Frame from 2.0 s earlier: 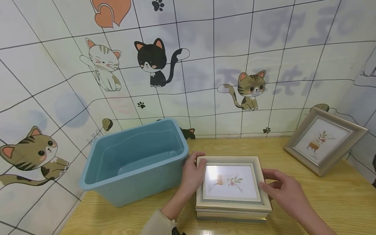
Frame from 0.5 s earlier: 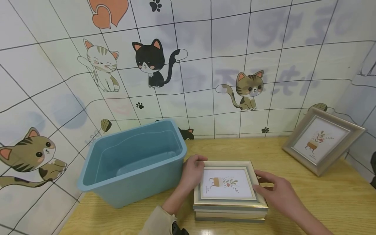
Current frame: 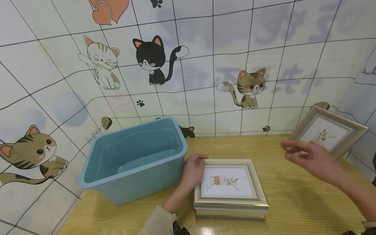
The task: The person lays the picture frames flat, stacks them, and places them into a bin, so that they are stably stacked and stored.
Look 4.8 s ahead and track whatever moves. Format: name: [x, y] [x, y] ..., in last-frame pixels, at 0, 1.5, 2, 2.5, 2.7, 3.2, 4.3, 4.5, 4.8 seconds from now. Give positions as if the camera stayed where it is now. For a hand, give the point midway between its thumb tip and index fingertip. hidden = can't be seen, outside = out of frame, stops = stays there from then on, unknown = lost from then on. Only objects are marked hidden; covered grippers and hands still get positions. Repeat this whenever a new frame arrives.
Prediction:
gray-bronze picture frame: [325, 136] hidden hidden [315, 140] [303, 141] [271, 161] [246, 183] stops
left hand: [207, 159] [208, 159] [208, 159] [212, 152] [215, 149] [228, 145] [239, 148] [238, 149] [237, 152]

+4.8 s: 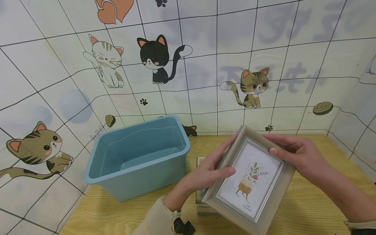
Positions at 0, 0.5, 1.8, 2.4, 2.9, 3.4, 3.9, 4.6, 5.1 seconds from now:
gray-bronze picture frame: [250, 180] [250, 168] [233, 174] [230, 175] stops
left hand: [239, 150] [228, 156] [211, 150] [211, 151] [212, 155] [211, 152] [216, 152] [144, 150] [97, 161]
right hand: [269, 143] [275, 140] [263, 168] [261, 171] [259, 173] [260, 171] [267, 160] [211, 138] [178, 139]

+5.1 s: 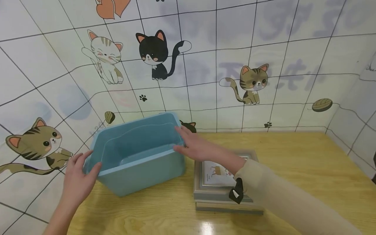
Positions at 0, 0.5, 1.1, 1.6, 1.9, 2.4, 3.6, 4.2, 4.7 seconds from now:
blue plastic bin: [140, 153] [143, 150] [156, 143] [166, 138] [175, 136] [193, 132] [219, 130] stops
left hand: [97, 157] [103, 151] [118, 142] [130, 135] [139, 132] [157, 127] [182, 123] [174, 137] [196, 164]
right hand: [178, 135] [182, 128] [194, 124] [204, 122] [214, 121] [233, 120] [261, 120] [270, 142] [259, 166]

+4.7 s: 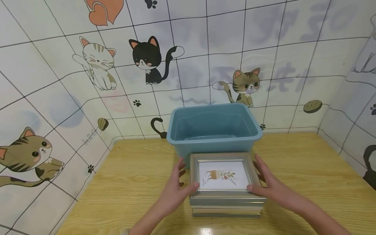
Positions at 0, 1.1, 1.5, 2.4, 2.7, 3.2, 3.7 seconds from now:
left hand: [192, 169] [197, 173] [197, 172] [196, 177] stops

